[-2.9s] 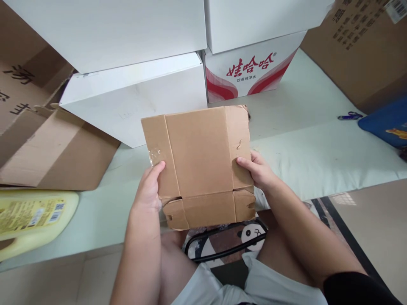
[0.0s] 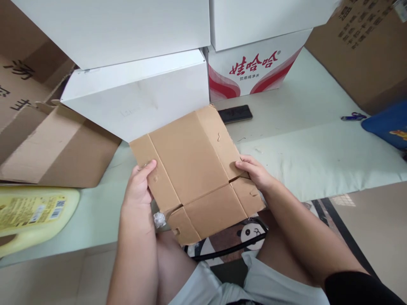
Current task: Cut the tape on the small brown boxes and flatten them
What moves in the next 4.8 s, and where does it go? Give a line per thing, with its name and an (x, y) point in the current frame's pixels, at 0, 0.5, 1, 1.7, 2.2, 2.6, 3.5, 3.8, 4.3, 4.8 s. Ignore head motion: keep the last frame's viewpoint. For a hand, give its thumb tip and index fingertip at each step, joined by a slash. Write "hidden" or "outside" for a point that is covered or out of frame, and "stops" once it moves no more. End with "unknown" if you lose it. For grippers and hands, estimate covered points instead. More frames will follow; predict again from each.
flattened brown cardboard box: (196, 174) (187, 152) (182, 147) (174, 139) (175, 138) (176, 140) (177, 145) (177, 142) (184, 142) (221, 93)
left hand: (159, 160)/(155, 158) (143, 156)/(139, 152) (139, 158)/(123, 154) (123, 165)/(113, 148) (110, 169)/(122, 155) (113, 169)/(121, 159) unknown
right hand: (234, 162)/(229, 167) (244, 154)/(231, 152) unknown

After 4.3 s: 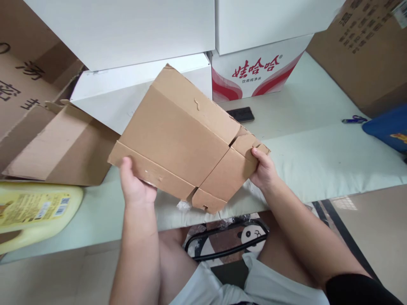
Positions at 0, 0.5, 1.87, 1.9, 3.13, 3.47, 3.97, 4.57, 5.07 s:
flattened brown cardboard box: (188, 141) (226, 94) (196, 118) (195, 118) (350, 57) (318, 86) stops
small brown taped box: (60, 147) (60, 147) (60, 147) (60, 147) (60, 147) (60, 147) (60, 147) (70, 154) (99, 158)
left hand: (123, 156)/(135, 156) (169, 159)/(165, 157) (179, 163)/(174, 152) (177, 164)/(173, 153) (179, 160)/(182, 163) (171, 162)/(175, 165) (98, 176)/(103, 197) (9, 216)/(25, 241) outside
right hand: (249, 148)/(247, 142) (281, 135)/(276, 132) (251, 156)/(244, 149) (245, 161)/(239, 153) (333, 88)/(342, 77) (323, 101)/(324, 105) (183, 134)/(179, 130) (53, 161)/(50, 154) (89, 160)/(102, 165)

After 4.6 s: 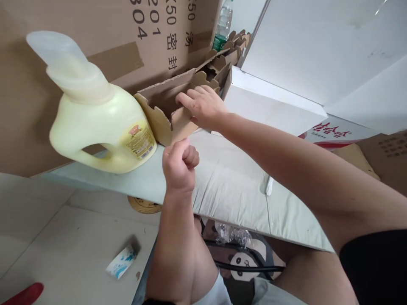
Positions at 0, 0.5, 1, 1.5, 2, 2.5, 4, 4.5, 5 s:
small brown taped box: (175, 108) (206, 126) (272, 204) (281, 211) (275, 203) (265, 201) (243, 188) (246, 187) (267, 174)
left hand: (191, 139)/(174, 163) (185, 158)/(147, 189) (255, 157)/(252, 145) (266, 164)/(269, 162) (281, 165)/(277, 162) (283, 162)/(268, 155) unknown
right hand: (183, 110)/(178, 102) (226, 128)/(224, 135) (297, 190)/(300, 198) (345, 263)/(316, 223) (336, 235)/(326, 227) (314, 247)/(290, 210) (279, 209)/(282, 177) (285, 213)/(286, 177) unknown

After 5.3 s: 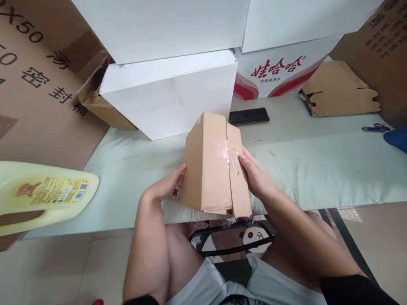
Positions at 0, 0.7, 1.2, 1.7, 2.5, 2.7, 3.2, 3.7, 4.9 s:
small brown taped box: (215, 166) (207, 169) (193, 168) (191, 167) (214, 173) (220, 173) stops
white utility knife: (223, 158) (223, 158) (223, 158) (223, 158) (286, 143) (282, 154) (273, 162) (265, 168) (266, 178)
left hand: (188, 164)/(189, 187) (191, 166)/(193, 153) (178, 162)/(177, 153) (174, 162)/(174, 148) (195, 166)/(203, 150) (202, 167)/(210, 150) stops
right hand: (239, 155)/(227, 140) (233, 158)/(227, 154) (230, 162)/(228, 164) (226, 169)/(221, 163) (276, 149)/(268, 133) (274, 152)/(275, 154) (275, 153)/(257, 154) (255, 161)/(244, 159) (250, 169)/(245, 171)

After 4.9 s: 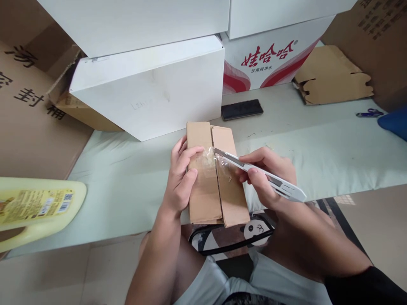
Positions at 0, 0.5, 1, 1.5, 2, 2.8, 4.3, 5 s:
small brown taped box: (216, 174) (214, 174) (214, 173) (215, 173) (213, 173) (211, 171) (189, 176) (218, 157)
white utility knife: (262, 175) (258, 175) (259, 175) (258, 175) (251, 175) (284, 173) (246, 149) hidden
left hand: (194, 168)/(204, 151) (193, 168)/(201, 150) (193, 168)/(202, 151) (193, 168)/(201, 150) (193, 166)/(200, 150) (190, 166)/(197, 148) (157, 179)/(153, 155) (181, 171)/(169, 146)
right hand: (245, 167)/(239, 169) (241, 169)/(238, 169) (242, 169)/(238, 168) (242, 171)/(238, 168) (238, 179)/(236, 169) (267, 170)/(262, 166) (233, 163)/(225, 159) (248, 140)/(248, 144)

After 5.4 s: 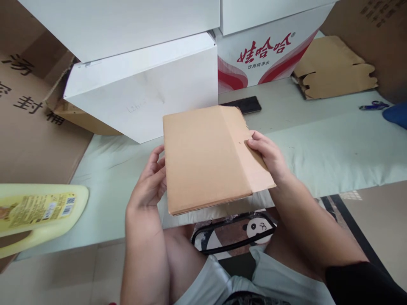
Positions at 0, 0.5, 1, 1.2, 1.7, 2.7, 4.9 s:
small brown taped box: (213, 159) (219, 157) (220, 158) (221, 158) (225, 153) (215, 151) (195, 157)
left hand: (176, 169)/(168, 148) (176, 168)/(172, 147) (184, 179)/(174, 150) (185, 178)/(172, 149) (183, 170)/(177, 148) (183, 164)/(169, 144) unknown
right hand: (245, 141)/(244, 140) (252, 138)/(248, 136) (253, 140)/(249, 137) (252, 141)/(250, 138) (257, 136)/(254, 135) (254, 139)/(253, 137) (251, 159)/(247, 146)

